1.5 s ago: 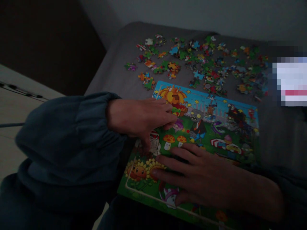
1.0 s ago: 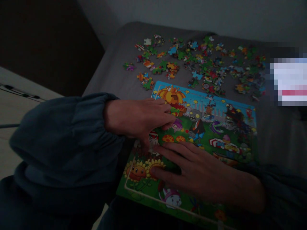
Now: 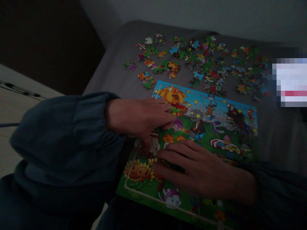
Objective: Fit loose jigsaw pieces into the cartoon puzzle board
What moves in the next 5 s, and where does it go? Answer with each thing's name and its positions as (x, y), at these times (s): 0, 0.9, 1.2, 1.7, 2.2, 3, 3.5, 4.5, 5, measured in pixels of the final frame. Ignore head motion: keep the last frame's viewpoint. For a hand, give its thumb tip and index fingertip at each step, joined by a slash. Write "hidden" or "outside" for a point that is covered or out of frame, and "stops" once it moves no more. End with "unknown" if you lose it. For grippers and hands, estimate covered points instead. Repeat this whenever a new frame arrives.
left hand: (151, 146)/(162, 130) (153, 146)/(164, 130) (153, 146)/(163, 130) (151, 144)/(163, 130) (154, 143)/(162, 130) (156, 144)/(163, 131) (154, 141)/(163, 131) (151, 146)/(164, 131) (174, 122)/(170, 121)
right hand: (169, 175)/(157, 170) (169, 198)/(151, 174) (167, 201)/(149, 172) (161, 184)/(153, 167) (160, 183)/(150, 166) (159, 181)/(154, 163) (156, 181)/(153, 163) (158, 199)/(148, 175) (159, 206)/(146, 178)

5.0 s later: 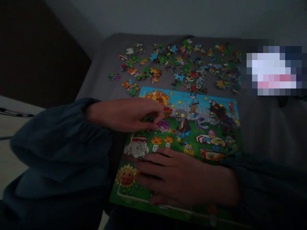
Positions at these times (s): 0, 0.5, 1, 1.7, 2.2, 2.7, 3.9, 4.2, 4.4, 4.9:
orange jigsaw piece: (154, 72) (154, 72) (154, 72) (154, 72) (154, 72) (150, 75) (155, 97) (156, 99) stops
left hand: (156, 126)/(153, 126) (153, 87)/(151, 86) (150, 80)/(149, 77) (133, 75)/(135, 70) (154, 73)/(151, 67) (153, 77)/(152, 79) (156, 94)/(157, 96) (156, 98)/(156, 98) (154, 101)/(155, 94) (145, 114)/(153, 92)
right hand: (148, 209)/(137, 184) (206, 94)/(195, 89) (222, 77)/(225, 59) (200, 94)/(200, 79) (199, 95)/(197, 80) stops

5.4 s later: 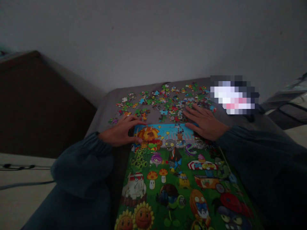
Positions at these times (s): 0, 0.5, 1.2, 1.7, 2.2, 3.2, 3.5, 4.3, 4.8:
left hand: (144, 140)/(147, 125) (151, 133)/(152, 120) (152, 134)/(151, 121) (151, 133)/(151, 122) (129, 111)/(130, 108) (133, 116)/(131, 111) (129, 111)/(127, 106) (161, 92)/(164, 88) (189, 90)/(193, 84)
right hand: (186, 125)/(183, 113) (186, 125)/(182, 113) (186, 124)/(182, 113) (186, 124)/(183, 113) (186, 124)/(181, 112) (185, 123)/(182, 111) (185, 121)/(182, 110) (184, 120)/(183, 105) (183, 121)/(183, 105)

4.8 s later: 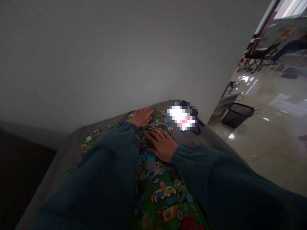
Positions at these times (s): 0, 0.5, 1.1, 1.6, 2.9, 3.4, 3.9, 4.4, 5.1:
red-orange jigsaw piece: hidden hidden hidden hidden (122, 150) (113, 180) (115, 183) (116, 185) (112, 185)
left hand: (152, 117)/(155, 111) (160, 122)/(162, 116) (154, 144)/(162, 134) (147, 134)/(149, 125) (123, 154)/(125, 154) (111, 183)/(113, 183) (113, 187)/(117, 185) (114, 189)/(119, 185) (114, 189)/(107, 188)
right hand: (147, 150)/(145, 134) (142, 154)/(143, 150) (141, 161)/(143, 162) (170, 124)/(163, 120) (166, 135)/(161, 134) (161, 137)/(156, 137) (160, 141)/(155, 142) stops

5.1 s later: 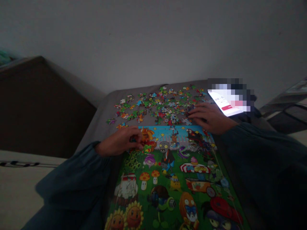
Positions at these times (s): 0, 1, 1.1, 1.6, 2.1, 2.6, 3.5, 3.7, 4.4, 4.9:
red-orange jigsaw piece: (142, 143) (139, 138) (139, 137) (141, 136) stops
left hand: (144, 146)/(138, 144) (142, 140)/(141, 134) (142, 139)/(141, 134) (140, 140)/(144, 136) (139, 141)/(144, 138) (140, 143)/(144, 141) (143, 139)/(143, 136) (143, 139)/(144, 136) stops

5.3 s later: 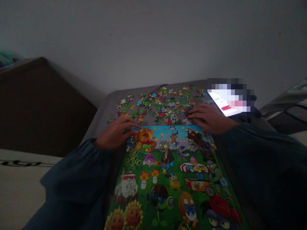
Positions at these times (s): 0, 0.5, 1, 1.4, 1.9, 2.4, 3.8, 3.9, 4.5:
blue and orange jigsaw piece: hidden (120, 125) (123, 125) (124, 123) (140, 128) (152, 137) (164, 144) (161, 146) (138, 121)
left hand: (137, 131)/(139, 127) (125, 129)/(125, 124) (128, 131)/(126, 124) (126, 127)/(124, 126) (145, 134)/(141, 140) (155, 141)/(151, 149) (162, 155)/(167, 152) (161, 152)/(163, 157) (143, 123)/(146, 126)
right hand: (193, 119)/(186, 118) (193, 119)/(187, 118) (193, 119)/(186, 119) (193, 119)/(186, 119) (177, 133)/(170, 123) (174, 142)/(168, 138) (167, 146)/(164, 141) (164, 150)/(162, 146) (163, 152)/(157, 141)

